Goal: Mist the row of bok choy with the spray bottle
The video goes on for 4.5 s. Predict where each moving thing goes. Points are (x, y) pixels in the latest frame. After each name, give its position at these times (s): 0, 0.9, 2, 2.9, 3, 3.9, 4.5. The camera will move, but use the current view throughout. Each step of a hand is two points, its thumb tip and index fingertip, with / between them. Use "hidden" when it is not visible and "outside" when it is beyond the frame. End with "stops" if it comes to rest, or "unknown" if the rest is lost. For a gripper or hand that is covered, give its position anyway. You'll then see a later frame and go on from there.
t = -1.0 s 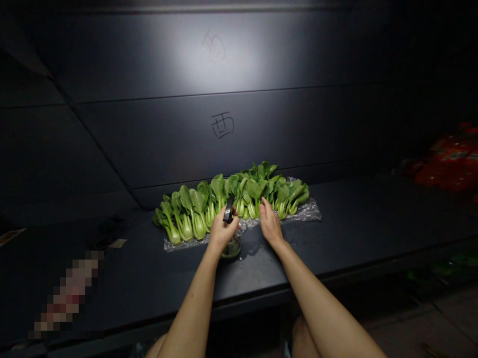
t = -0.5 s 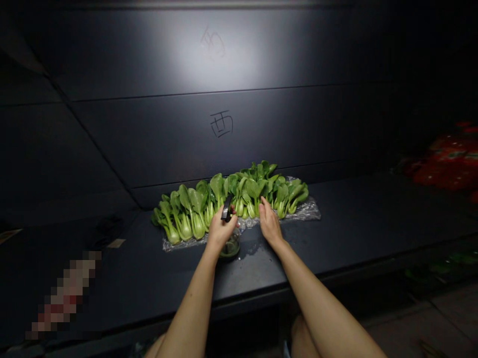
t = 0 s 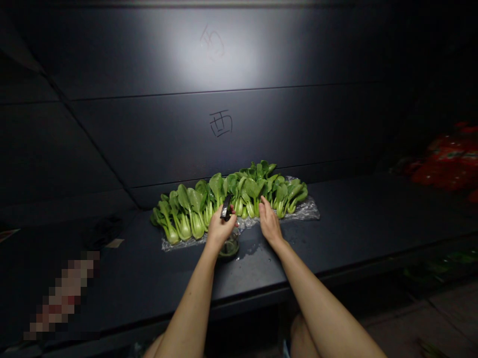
clear spray bottle with black nozzle: (229, 235) (232, 231) (234, 233) (235, 232) (235, 232) (245, 230) (251, 227)
left hand: (236, 215)/(234, 209) (240, 211)/(237, 204) (244, 216)/(242, 209) (244, 215)/(242, 209) (244, 214)/(242, 208) (255, 214)/(254, 209) (260, 208)/(259, 201)
right hand: (261, 204)/(260, 197) (268, 203)/(265, 195) (272, 203)/(270, 195) (274, 208)/(276, 196) (278, 206)/(278, 197) (283, 200)/(289, 192) (285, 199)/(283, 192)

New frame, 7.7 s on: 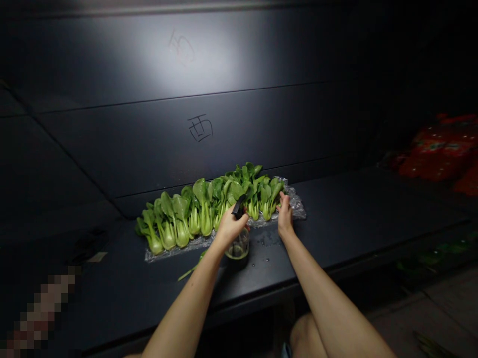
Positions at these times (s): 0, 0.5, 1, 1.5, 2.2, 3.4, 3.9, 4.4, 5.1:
clear spray bottle with black nozzle: (238, 236) (222, 241) (211, 243) (212, 244) (213, 244) (196, 237) (182, 242) (178, 249) (185, 256)
left hand: (248, 216)/(247, 212) (233, 219)/(232, 215) (224, 222)/(221, 215) (224, 230)/(223, 217) (226, 223)/(223, 216) (207, 217)/(205, 212) (190, 222)/(188, 215) (184, 226)/(184, 220) (200, 236)/(201, 228)
right hand: (287, 196)/(279, 191) (279, 195)/(275, 190) (263, 198)/(264, 190) (254, 200)/(255, 192) (251, 203)/(250, 193) (246, 203)/(246, 195) (242, 205)/(242, 196) (240, 206)/(244, 195) (240, 208)/(243, 195)

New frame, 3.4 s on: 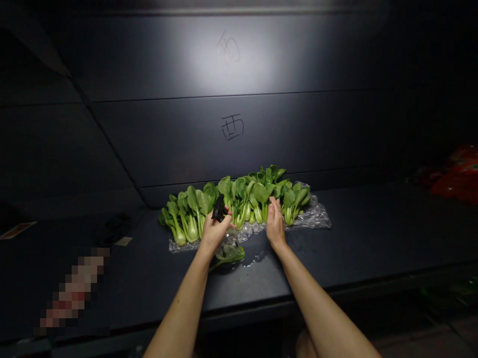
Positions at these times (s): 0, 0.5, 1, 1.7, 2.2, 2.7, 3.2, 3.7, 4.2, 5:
clear spray bottle with black nozzle: (223, 233) (208, 236) (203, 243) (211, 251) (210, 249) (201, 252) (189, 254) (188, 250) (183, 248) (175, 249)
left hand: (234, 214)/(231, 209) (217, 217)/(214, 211) (211, 221)/(209, 215) (227, 232)/(226, 225) (222, 237)/(225, 227) (214, 236)/(215, 229) (204, 235)/(203, 228) (198, 230)/(197, 222) (191, 228)/(192, 221) (182, 227)/(181, 223)
right hand: (271, 205)/(268, 196) (267, 206)/(264, 197) (265, 207)/(266, 197) (264, 210)/(266, 197) (261, 209)/(262, 197) (255, 209)/(256, 196) (248, 210)/(250, 197) (247, 210)/(249, 199) (243, 211)/(245, 199) (238, 212)/(241, 201)

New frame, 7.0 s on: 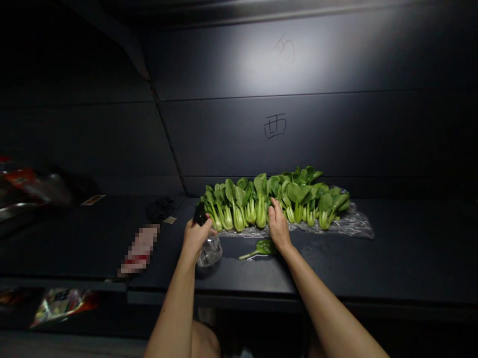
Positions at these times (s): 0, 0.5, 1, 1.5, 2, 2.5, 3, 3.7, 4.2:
clear spray bottle with black nozzle: (207, 242) (228, 243) (235, 239) (237, 238) (243, 238) (250, 239) (260, 237) (263, 234) (266, 227)
left hand: (214, 219)/(211, 215) (238, 220)/(236, 215) (244, 220)/(242, 214) (246, 220)/(245, 213) (252, 217)/(249, 210) (261, 218)/(257, 212) (270, 217)/(267, 211) (275, 216)/(272, 209) (278, 211)/(274, 206)
right hand: (270, 208)/(270, 198) (276, 208)/(275, 198) (277, 208)/(276, 198) (278, 208)/(277, 198) (284, 208)/(283, 198) (292, 207)/(289, 198) (298, 208)/(294, 199) (296, 206)/(296, 195) (305, 204)/(300, 194)

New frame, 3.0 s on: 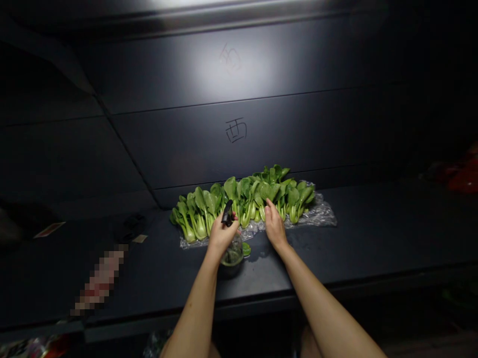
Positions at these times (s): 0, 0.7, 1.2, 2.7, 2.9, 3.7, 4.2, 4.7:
clear spray bottle with black nozzle: (230, 243) (234, 239) (236, 231) (244, 237) (244, 239) (249, 243) (251, 239) (259, 231)
left hand: (239, 221)/(237, 215) (244, 219)/(242, 212) (247, 214)/(244, 209) (256, 218)/(255, 211) (255, 220)/(254, 214) (260, 227)/(260, 223) (261, 222)/(261, 217) (268, 214)/(266, 210)
right hand: (266, 207)/(264, 199) (265, 206)/(266, 195) (272, 203)/(270, 194) (280, 201)/(277, 192) (281, 200)/(278, 192) (287, 200)/(282, 192) (291, 200)/(285, 192) (295, 199)/(288, 191)

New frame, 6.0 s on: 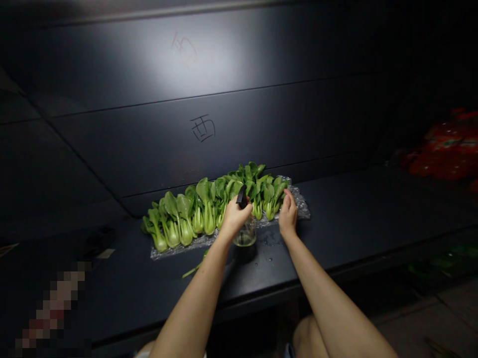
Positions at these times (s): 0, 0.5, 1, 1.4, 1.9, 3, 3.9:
clear spray bottle with black nozzle: (244, 225) (246, 225) (250, 228) (251, 230) (244, 228) (223, 248) (210, 248)
left hand: (251, 205)/(249, 201) (253, 208)/(254, 205) (259, 210)/(260, 207) (260, 214)/(260, 212) (253, 212)/(252, 208) (236, 228)/(235, 222) (223, 225)/(220, 221)
right hand: (289, 195)/(283, 189) (287, 195)/(283, 189) (292, 196)/(287, 190) (295, 195)/(288, 190) (289, 195)/(285, 188) (279, 194)/(277, 186) (258, 197)/(258, 187)

